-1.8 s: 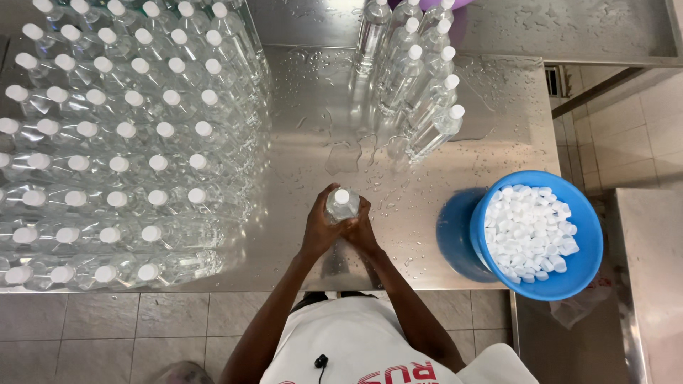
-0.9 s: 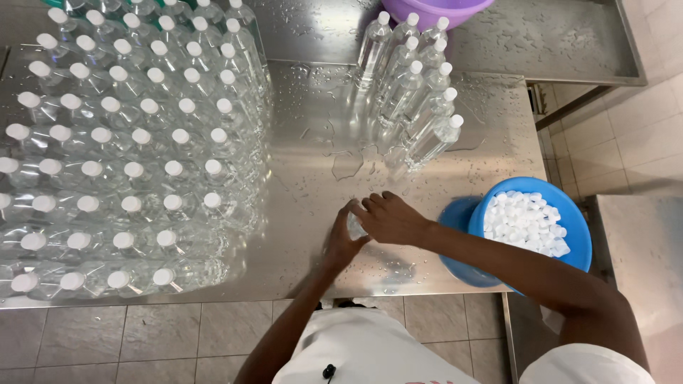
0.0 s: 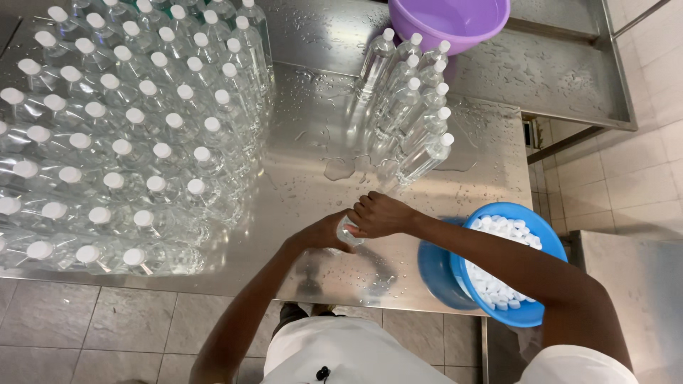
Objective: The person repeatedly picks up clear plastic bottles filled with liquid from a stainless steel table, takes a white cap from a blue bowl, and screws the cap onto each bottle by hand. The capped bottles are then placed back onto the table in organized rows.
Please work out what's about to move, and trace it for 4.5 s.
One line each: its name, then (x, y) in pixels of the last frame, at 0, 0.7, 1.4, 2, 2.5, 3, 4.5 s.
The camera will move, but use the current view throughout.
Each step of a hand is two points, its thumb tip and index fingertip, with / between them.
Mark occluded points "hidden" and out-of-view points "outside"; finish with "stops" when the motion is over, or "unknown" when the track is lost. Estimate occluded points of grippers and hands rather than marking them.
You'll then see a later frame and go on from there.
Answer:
clear bottle with white cap: (351, 229) (373, 247) (379, 270) (340, 231) (301, 226) (231, 236) (198, 234)
left hand: (357, 257)/(359, 219) (367, 273)/(375, 235) (371, 291)/(389, 254) (365, 245)/(337, 214) (332, 230)/(306, 216) (270, 236)/(238, 230) (231, 254)/(204, 251)
right hand: (351, 229)/(360, 216) (370, 249)/(386, 242) (381, 270)/(396, 264) (351, 219)/(370, 232) (319, 203)/(335, 220) (265, 225)/(291, 232) (223, 256)/(236, 224)

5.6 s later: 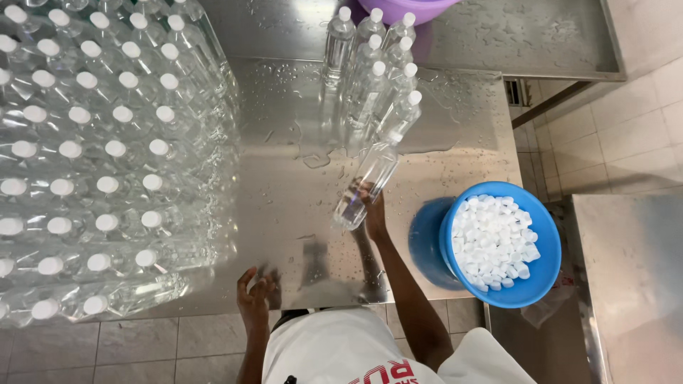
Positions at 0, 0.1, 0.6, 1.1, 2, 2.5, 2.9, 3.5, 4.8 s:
clear bottle with white cap: (367, 183) (350, 195) (331, 213) (332, 217) (321, 233) (321, 247) (319, 243) (317, 246) (338, 260)
left hand: (264, 279)/(255, 268) (269, 279)/(262, 269) (276, 280)/(272, 270) (292, 274)/(289, 264) (336, 247)/(306, 214) (335, 265)/(325, 208) (344, 255)/(329, 213) (343, 260)/(331, 214) (353, 265)/(338, 228)
right hand: (361, 191)/(358, 183) (349, 201)/(339, 193) (328, 218)/(323, 215) (329, 226)/(327, 221) (316, 257)/(327, 219) (335, 241)/(324, 228) (336, 235)/(339, 222) (325, 241)/(337, 221) (340, 241)/(355, 244)

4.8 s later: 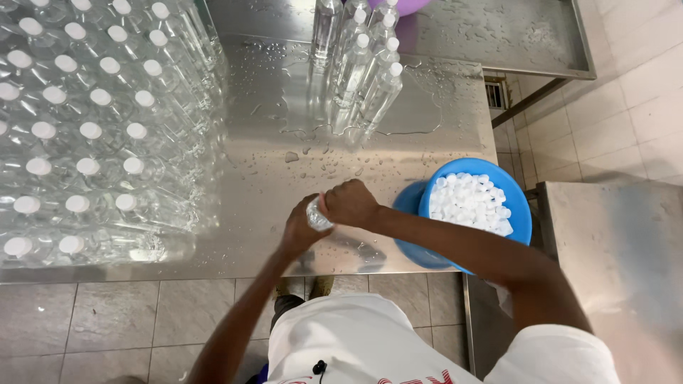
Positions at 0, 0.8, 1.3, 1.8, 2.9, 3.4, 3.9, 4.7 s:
clear bottle with white cap: (319, 214) (293, 223) (179, 261) (160, 256) (144, 241) stops
clear bottle with white cap: (380, 97) (380, 97) (380, 97) (380, 97) (380, 97) (383, 92) (344, 157) (293, 182)
left hand: (335, 231)/(322, 196) (320, 213)/(287, 206) (221, 245)/(172, 257) (196, 260)/(161, 264) (195, 267)/(173, 276) (261, 265)/(244, 259) (283, 259)/(273, 252) (307, 211)/(305, 170)
right hand: (322, 202)/(337, 207) (288, 191)/(306, 204) (244, 249)/(230, 224) (192, 267)/(196, 231) (250, 223)/(262, 198) (364, 103)/(396, 83) (323, 176)/(345, 151) (309, 189)/(296, 172)

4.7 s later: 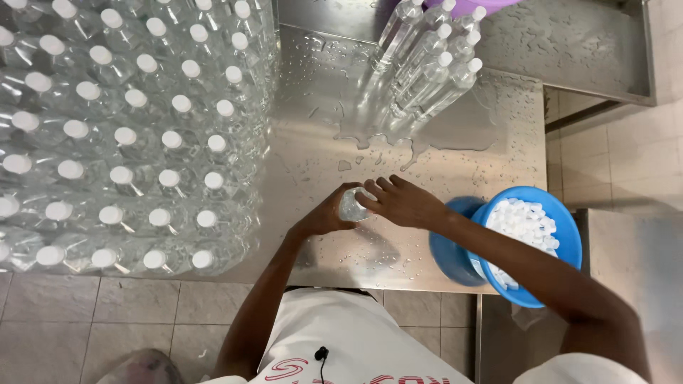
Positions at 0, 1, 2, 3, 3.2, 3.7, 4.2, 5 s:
clear bottle with white cap: (354, 204) (359, 198) (366, 214) (390, 258) (394, 249) (368, 203) (315, 121) (295, 9)
left hand: (360, 229)/(360, 186) (361, 221)/(365, 181) (389, 226)/(354, 193) (389, 280)/(387, 220) (393, 266)/(389, 228) (378, 218)/(356, 187) (336, 161)/(291, 131) (318, 211)/(304, 193)
right hand: (370, 212)/(358, 193) (362, 204)/(376, 189) (363, 211)/(379, 205) (390, 254)/(405, 248) (397, 238)/(409, 236) (404, 197)/(404, 201) (299, 143)/(328, 117) (278, 39)/(314, 18)

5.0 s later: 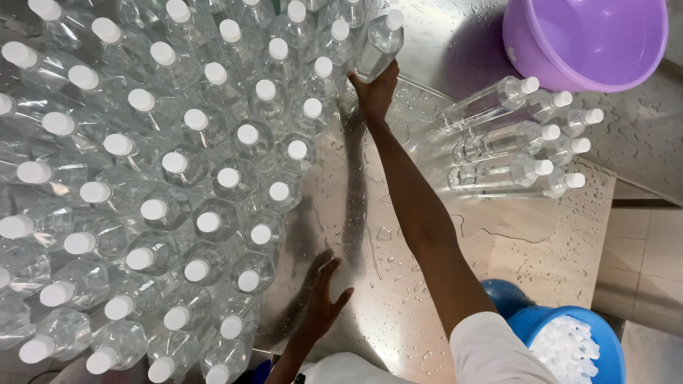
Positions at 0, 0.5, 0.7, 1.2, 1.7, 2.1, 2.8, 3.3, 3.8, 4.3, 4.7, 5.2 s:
clear bottle with white cap: (501, 173) (501, 173) (501, 173) (501, 173) (501, 173) (501, 173) (499, 168) (455, 246) (403, 294) stops
left hand: (353, 289)/(339, 259) (345, 291)/(341, 271) (343, 293)/(341, 274) (344, 293)/(343, 276) (343, 292)/(344, 277) (345, 291)/(346, 275) (371, 315)/(372, 293) (384, 306)/(373, 274) (410, 317)/(378, 276) (409, 317)/(383, 277) (404, 317)/(379, 278) (402, 302)/(388, 263)
right hand: (348, 70)/(394, 55) (348, 64)/(390, 47) (349, 64)/(388, 45) (348, 63)/(378, 45) (348, 63)/(378, 45) (349, 69)/(393, 44) (481, 160)/(532, 164) (470, 233)/(492, 217) (425, 264)/(402, 257) (417, 269)/(404, 268) (411, 271)/(405, 268) (393, 321)/(417, 273)

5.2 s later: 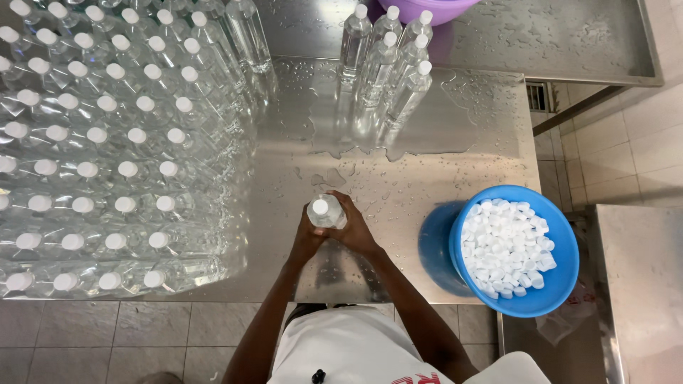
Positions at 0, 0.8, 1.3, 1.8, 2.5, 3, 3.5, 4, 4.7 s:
clear bottle with white cap: (326, 213) (329, 211) (336, 231) (335, 228) (336, 220) (337, 217) (336, 215) (346, 242) (344, 238)
left hand: (338, 227)/(319, 201) (333, 242)/(316, 207) (327, 252)/(322, 237) (325, 243)/(320, 231) (347, 239)/(327, 202) (352, 243)/(332, 187) (355, 236)/(338, 194) (351, 276)/(339, 206) (366, 251)/(340, 220)
right hand: (315, 232)/(330, 191) (318, 233)/(328, 206) (339, 217)/(328, 232) (329, 225)/(327, 227) (323, 237)/(339, 205) (353, 218)/(342, 204) (340, 215)/(341, 197) (353, 249)/(357, 228) (348, 241)/(367, 235)

